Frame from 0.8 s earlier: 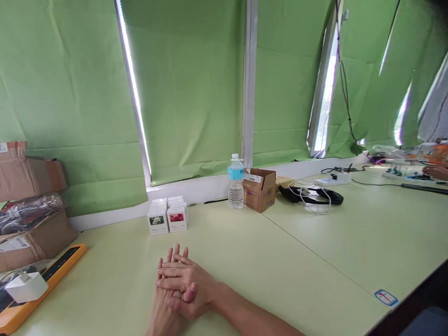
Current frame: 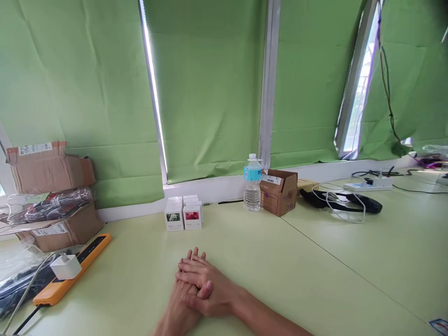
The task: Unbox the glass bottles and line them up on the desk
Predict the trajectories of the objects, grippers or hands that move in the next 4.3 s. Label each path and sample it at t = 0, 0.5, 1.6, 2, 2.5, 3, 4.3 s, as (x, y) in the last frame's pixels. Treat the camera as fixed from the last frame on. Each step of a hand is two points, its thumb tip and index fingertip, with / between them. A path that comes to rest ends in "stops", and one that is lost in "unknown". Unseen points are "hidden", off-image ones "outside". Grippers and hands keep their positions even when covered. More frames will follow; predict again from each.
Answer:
right hand: (185, 306)/(175, 277) (186, 307)/(175, 280) (187, 306)/(175, 282) (187, 308)/(176, 281) (187, 306)/(176, 280) (185, 303)/(177, 274) (197, 268)/(206, 282)

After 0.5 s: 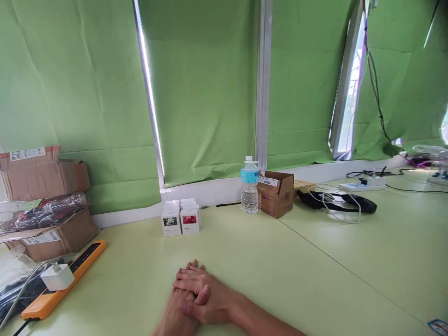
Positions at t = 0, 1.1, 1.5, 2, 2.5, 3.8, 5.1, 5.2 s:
white box with white flower picture: (171, 224) (171, 224) (171, 224) (171, 224) (171, 224) (171, 224) (175, 235) (177, 239)
right hand: (183, 316)/(173, 287) (185, 315)/(172, 289) (185, 317)/(174, 288) (184, 315)/(173, 288) (183, 312)/(174, 280) (196, 273)/(204, 289) (198, 277)/(201, 286) (199, 278)/(201, 286)

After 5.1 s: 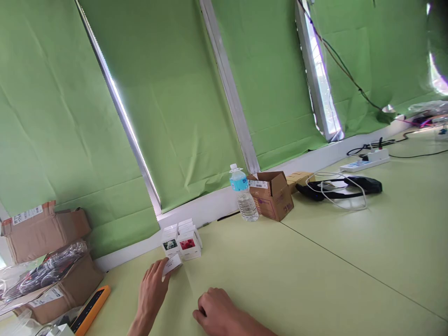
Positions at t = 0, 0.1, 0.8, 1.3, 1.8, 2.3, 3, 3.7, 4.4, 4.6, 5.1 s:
white box with white flower picture: (171, 266) (172, 272) (182, 301) (184, 315) (190, 323) (186, 314) (185, 313) (180, 313) (182, 314) (182, 316) (181, 321)
left hand: (167, 271)/(170, 261) (173, 275)/(171, 266) (175, 307)/(182, 284) (194, 328)/(189, 294) outside/(191, 299) (194, 328)/(186, 297) (194, 330)/(187, 297) (190, 326)/(184, 295) (191, 328)/(185, 296) (191, 332)/(186, 296) outside/(188, 299)
right hand: (198, 313)/(204, 321) (199, 313)/(204, 322) (188, 286)/(185, 291) (192, 300)/(191, 313) (201, 314)/(198, 320) (205, 294)/(202, 279) (199, 298)/(199, 307) (194, 298)/(199, 313) (199, 314)/(199, 319) (202, 309)/(203, 317) (201, 321)/(203, 324)

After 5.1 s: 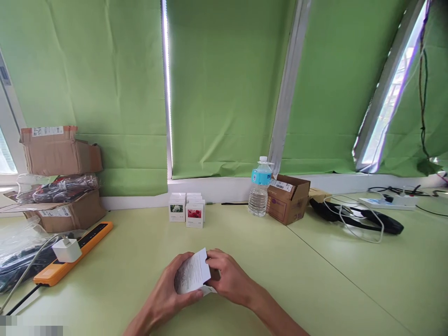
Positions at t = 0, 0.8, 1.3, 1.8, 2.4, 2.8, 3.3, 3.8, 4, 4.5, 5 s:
white box with white flower picture: (192, 274) (194, 282) (194, 283) (188, 278) (172, 283) (153, 284) (148, 282) (137, 284) (130, 287) (137, 290) (137, 290)
white folded cardboard insert: (204, 265) (208, 273) (206, 275) (205, 266) (196, 275) (196, 276) (191, 273) (181, 271) (178, 266) (172, 264) (172, 264)
small round glass bottle: hidden hidden hidden hidden hidden hidden hidden (202, 268) (207, 266) (214, 278) (208, 283)
silver bottle cap: hidden hidden hidden hidden hidden (212, 271) (212, 263) (217, 256) (221, 254) (223, 264) (216, 264)
left hand: (203, 292)/(198, 259) (204, 303)/(203, 264) (205, 306)/(202, 264) (196, 298)/(195, 264) (192, 311)/(190, 259) (198, 309)/(197, 260) (192, 304)/(192, 256) (182, 295)/(183, 256) (179, 284)/(176, 253) (215, 295)/(210, 263) (211, 291)/(217, 278)
right hand: (207, 280)/(209, 283) (203, 286)/(201, 288) (203, 287)/(200, 288) (206, 278)/(205, 279) (205, 283)/(202, 281) (204, 285)/(204, 280) (207, 279)/(205, 274) (213, 262)/(215, 264) (217, 260)/(221, 262) (225, 267)/(229, 271) (215, 271)/(213, 267)

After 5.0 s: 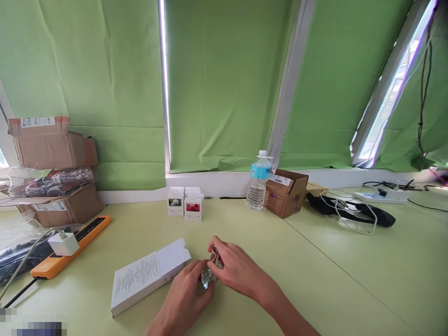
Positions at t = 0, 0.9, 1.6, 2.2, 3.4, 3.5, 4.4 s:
small round glass bottle: (207, 274) (209, 266) (208, 266) (201, 262) (209, 251) (214, 245) (230, 214)
silver bottle cap: (215, 257) (231, 252) hidden hidden hidden hidden (230, 264)
tiny bottle stopper: hidden (212, 252) (211, 253) (208, 250) (215, 282) stops
left hand: (210, 282)/(216, 269) (206, 273)/(208, 262) (206, 272)/(207, 261) (203, 267)/(203, 258) (201, 269)/(200, 257) (200, 270)/(201, 260) (200, 274)/(203, 265)
right hand: (214, 263)/(212, 259) (233, 255)/(228, 251) (214, 250)/(210, 243) (218, 262)/(215, 264) (206, 251)/(210, 242) (212, 245)/(216, 236) (230, 215)/(234, 214)

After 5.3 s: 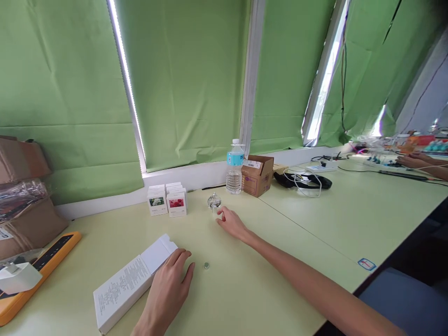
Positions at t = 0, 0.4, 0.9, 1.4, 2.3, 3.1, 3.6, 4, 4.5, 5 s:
white box with white flower picture: (122, 293) (122, 293) (122, 293) (117, 287) (162, 282) (162, 282) (162, 282) (162, 282) (164, 284) (177, 239)
white folded cardboard insert: (158, 253) (158, 253) (158, 253) (155, 258) (202, 224) (163, 235) (109, 253) (62, 268) (68, 268) (68, 268)
tiny bottle stopper: (206, 266) (215, 234) (222, 210) hidden hidden hidden hidden hidden hidden hidden
left hand: (191, 265)/(194, 257) (190, 264)/(193, 257) (190, 264)/(192, 257) (155, 274)/(139, 249) (181, 262)/(177, 246) (163, 245)/(155, 229) unknown
right hand: (217, 221)/(216, 216) (210, 257)/(209, 256) (220, 214)/(220, 206) (207, 223)/(207, 223) (216, 209)/(210, 216) (199, 242)/(192, 241) (201, 245)/(197, 247) (200, 248)/(197, 251) (187, 279)/(177, 275) (197, 244)/(192, 227)

